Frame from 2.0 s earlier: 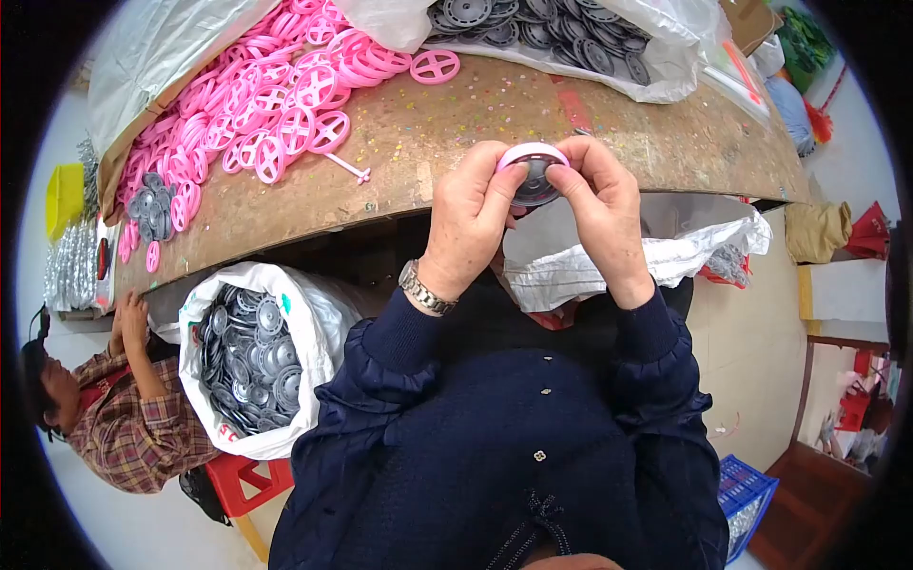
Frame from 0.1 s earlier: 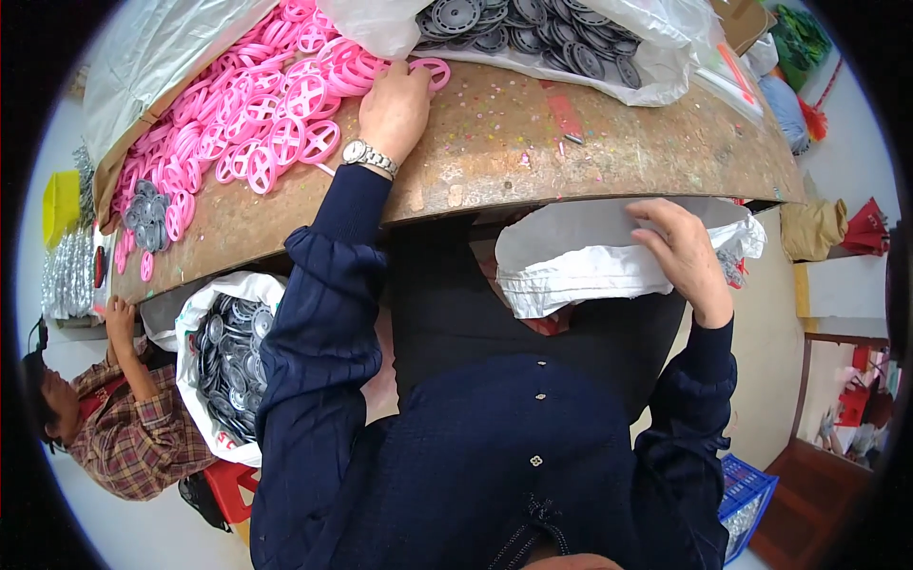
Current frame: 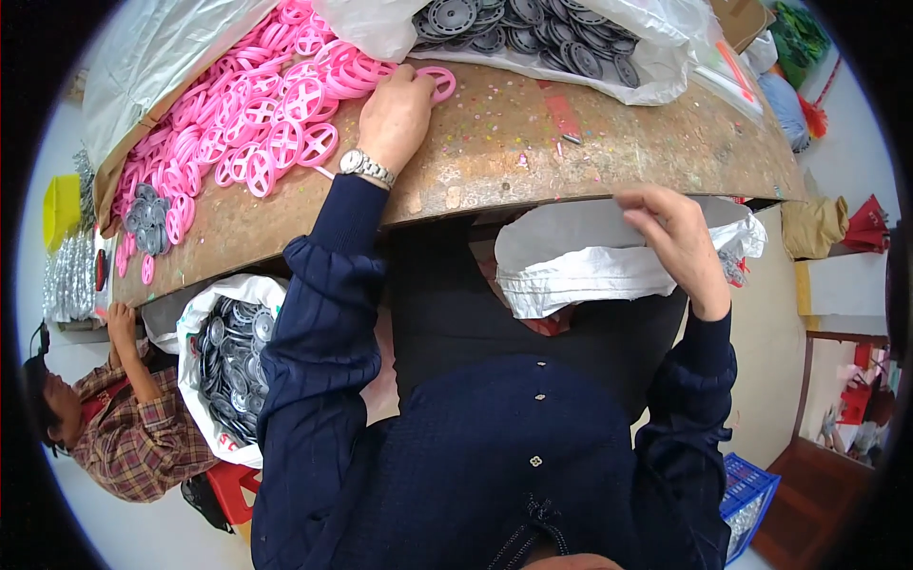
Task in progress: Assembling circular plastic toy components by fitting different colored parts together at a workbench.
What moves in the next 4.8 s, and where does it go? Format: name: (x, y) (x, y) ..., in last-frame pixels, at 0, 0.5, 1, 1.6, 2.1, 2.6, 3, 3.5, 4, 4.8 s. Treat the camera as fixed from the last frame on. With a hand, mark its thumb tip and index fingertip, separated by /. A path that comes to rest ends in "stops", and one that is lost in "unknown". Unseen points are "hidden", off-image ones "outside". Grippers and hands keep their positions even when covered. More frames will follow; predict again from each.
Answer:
pink spoked wheel rim: (435, 84) (460, 124) (470, 127) (488, 143) (517, 164) (525, 169) (528, 176) (529, 183) (535, 193) hidden
gray hubcap disc: hidden hidden (587, 59) (556, 112) (519, 170) (526, 184) (530, 188) (530, 191) (535, 201) hidden
left hand: (429, 98)/(424, 89) (480, 148)/(446, 99) (486, 151)/(454, 89) (454, 123)/(498, 120) (471, 139)/(528, 149) (517, 182)/(525, 162) (525, 203)/(527, 164) (513, 179)/(524, 168) (529, 209)/(533, 182) (398, 75)/(368, 66)
right hand: (635, 214)/(630, 197) (596, 62)/(608, 65) (594, 63)/(602, 64) (582, 116)/(579, 113) (541, 167)/(552, 160) (548, 179)/(546, 151) (546, 194)/(543, 170) (542, 190)/(538, 179) (546, 190)/(542, 187) (619, 252)/(628, 231)

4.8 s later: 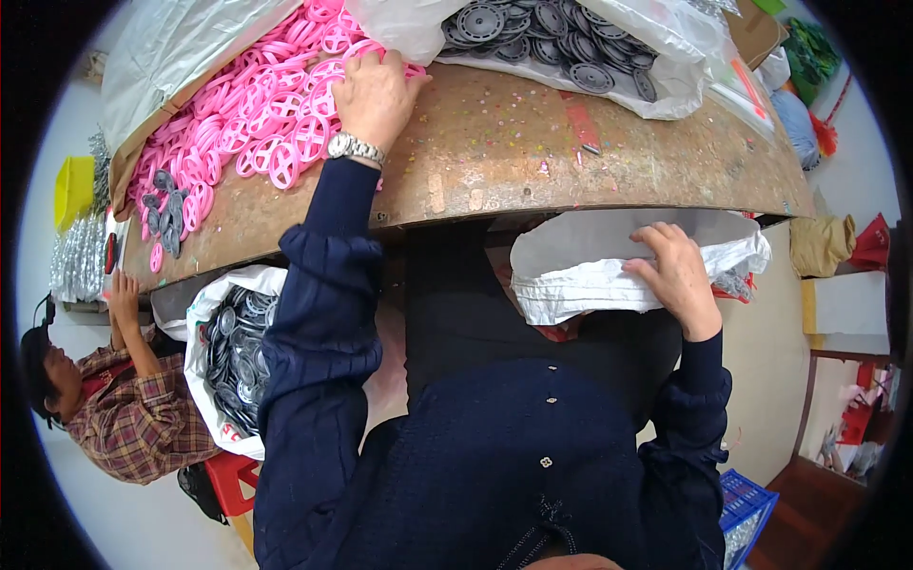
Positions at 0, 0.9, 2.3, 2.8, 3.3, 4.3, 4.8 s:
pink spoked wheel rim: hidden (447, 121) (502, 156) (531, 178) (536, 180) (549, 191) (556, 192)
gray hubcap disc: hidden hidden (554, 125) (533, 185) (539, 194) (548, 193) (556, 194)
left hand: (424, 79)/(395, 68) (421, 142)/(423, 114) (456, 132)/(516, 141) (490, 153)/(543, 168) (527, 187)/(538, 174) (533, 201)/(538, 183) (542, 202)/(548, 183)
right hand: (631, 260)/(641, 240) (606, 238)/(605, 218) (584, 124)/(581, 118) (559, 180)/(564, 174) (560, 190)/(568, 171) (565, 196)/(557, 179) (561, 208)/(560, 175)

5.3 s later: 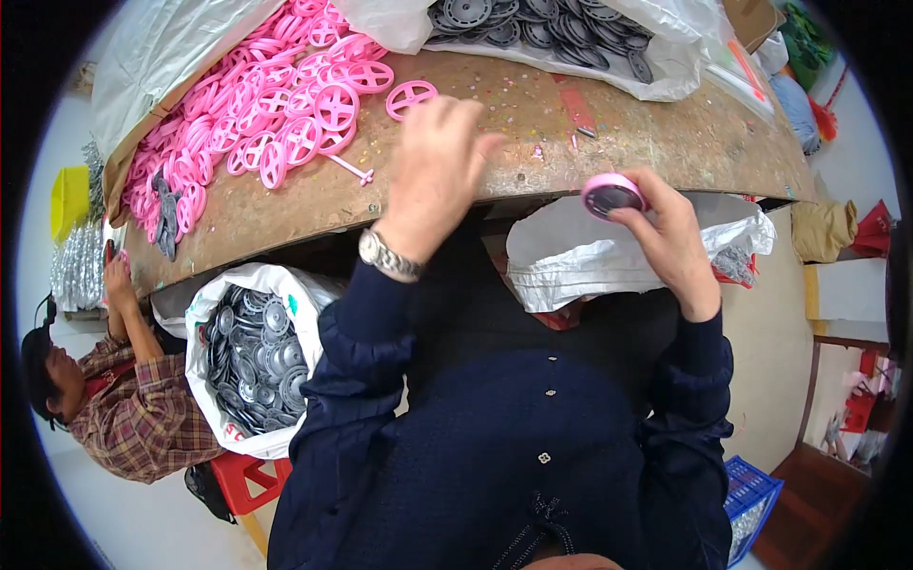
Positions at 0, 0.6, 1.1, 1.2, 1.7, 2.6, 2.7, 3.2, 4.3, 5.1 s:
pink spoked wheel rim: (411, 98) (420, 101) (449, 116) (450, 115) (494, 131) (537, 167) (540, 166) (543, 170) (561, 178) hidden
gray hubcap disc: hidden hidden (634, 54) (637, 51) (580, 90) (537, 178) (538, 179) (544, 191) (560, 192) hidden
left hand: (496, 137)/(478, 108) (434, 111)/(418, 99) (467, 137)/(434, 88) (467, 136)/(436, 86) (513, 159)/(482, 80) (492, 143)/(548, 153) (493, 145)/(537, 150) (531, 184)/(540, 168) (550, 211)/(552, 154) (359, 112)/(321, 72)
right hand: (620, 213)/(621, 184) (652, 151)/(650, 138) (622, 65)/(640, 57) (625, 64)/(642, 58) (608, 85)/(609, 92) (559, 175)/(565, 150) (559, 176)/(561, 144) (560, 190)/(554, 162) (558, 195)/(559, 179) (635, 238)/(639, 219)

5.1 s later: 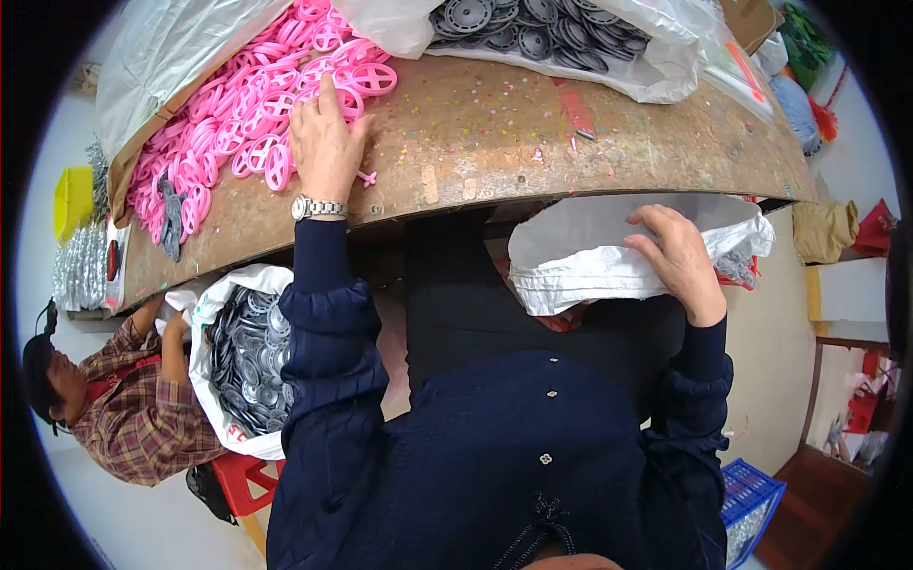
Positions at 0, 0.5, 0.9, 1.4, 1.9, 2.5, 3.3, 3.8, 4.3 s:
pink spoked wheel rim: (342, 104) (508, 152) (518, 153) (492, 136) (491, 134) (495, 138) (526, 158) (549, 163) (549, 170)
gray hubcap disc: hidden hidden hidden hidden hidden (596, 59) (527, 159) (549, 180) (549, 187)
left hand: (363, 116)/(326, 76) (508, 172)/(505, 98) (517, 169)/(508, 120) (485, 140)/(487, 124) (480, 135)/(485, 125) (486, 136)/(492, 128) (510, 153)/(523, 144) (535, 180)/(540, 157) (547, 191)/(545, 159)
right hand: (635, 239)/(640, 220) (563, 169)/(559, 149) (538, 143)/(536, 133) (598, 62)/(606, 58) (600, 66)/(603, 60) (614, 68)/(614, 61) (572, 181)/(562, 168) (563, 176)/(559, 163) (563, 178)/(557, 172)

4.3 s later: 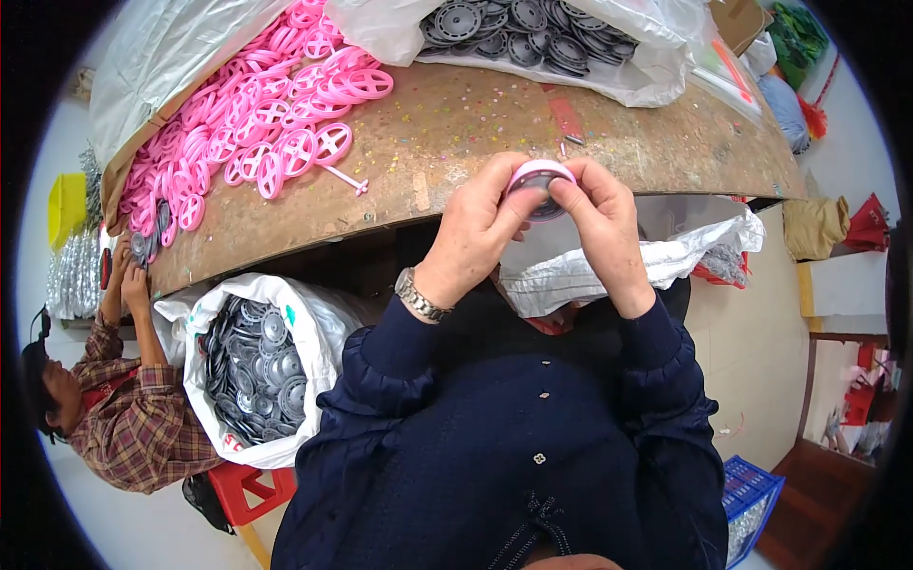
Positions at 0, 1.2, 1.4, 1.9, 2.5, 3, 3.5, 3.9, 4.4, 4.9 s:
pink spoked wheel rim: (297, 151) (302, 146) (299, 143) (485, 165) (481, 142) (481, 142) (481, 143) (503, 155) (514, 166) (534, 175)
gray hubcap disc: hidden hidden hidden hidden hidden hidden (563, 65) (506, 159) (516, 170) (535, 190)
left hand: (538, 197)/(535, 165) (324, 149)/(295, 134) (319, 148)/(303, 147) (442, 150)/(457, 148) (462, 142)/(475, 141) unknown
right hand: (553, 184)/(547, 178) (635, 240)/(643, 229) (617, 236)/(620, 222) (537, 167)/(529, 141) (555, 80)/(556, 77) (561, 48)/(582, 51) (582, 73)/(581, 59) (546, 167)/(528, 153) (549, 177)/(545, 141) (546, 187)/(543, 174)

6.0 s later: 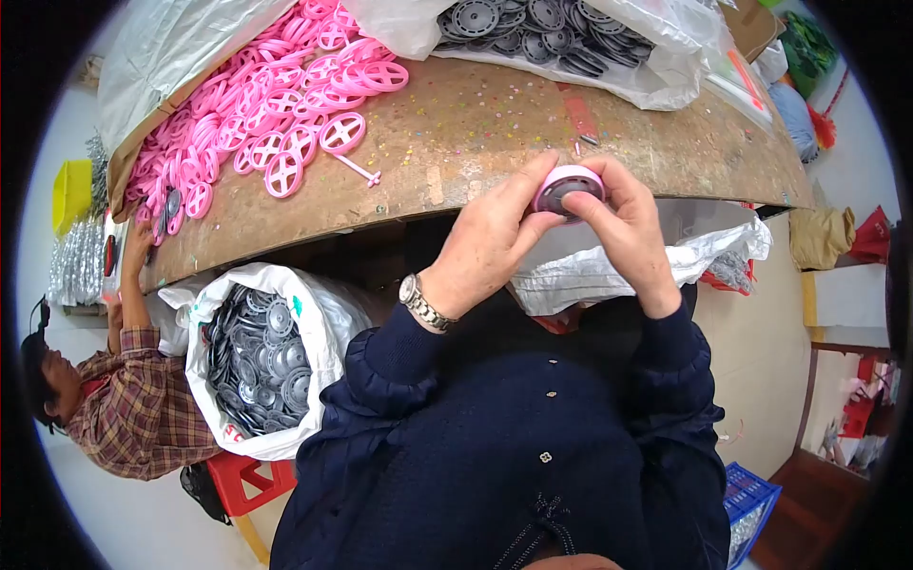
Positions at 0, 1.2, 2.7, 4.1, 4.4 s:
pink spoked wheel rim: (342, 133) (381, 113) (502, 146) (544, 162) (549, 170)
gray hubcap disc: hidden hidden (580, 64) (547, 179) (550, 190)
left hand: (545, 213)/(548, 153) (385, 133)/(379, 124) (492, 148)/(496, 134) (529, 179)/(536, 159) (540, 191)/(543, 170)
right hand: (570, 197)/(569, 180) (580, 186)/(576, 177) (587, 62)/(596, 62) (565, 172)/(560, 157) (568, 180)/(566, 170)

